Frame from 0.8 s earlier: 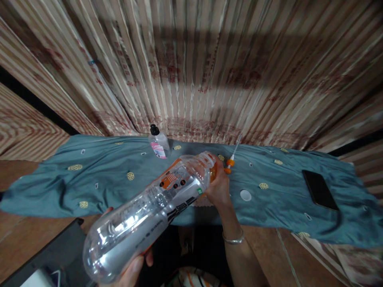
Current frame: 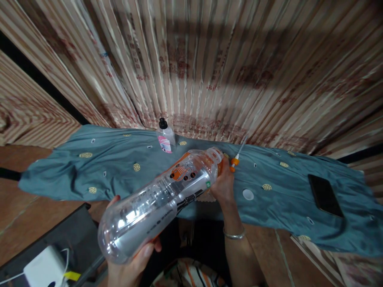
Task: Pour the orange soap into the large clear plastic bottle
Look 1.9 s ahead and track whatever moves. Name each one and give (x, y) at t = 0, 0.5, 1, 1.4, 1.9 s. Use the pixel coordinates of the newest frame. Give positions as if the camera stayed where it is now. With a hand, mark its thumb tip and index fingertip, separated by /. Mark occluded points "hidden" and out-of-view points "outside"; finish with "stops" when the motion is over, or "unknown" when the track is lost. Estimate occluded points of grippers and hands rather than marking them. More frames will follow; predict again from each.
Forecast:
left hand: (153, 229)/(121, 196) (157, 237)/(129, 199) (161, 233)/(129, 207) (162, 231)/(127, 206) (162, 230)/(128, 204)

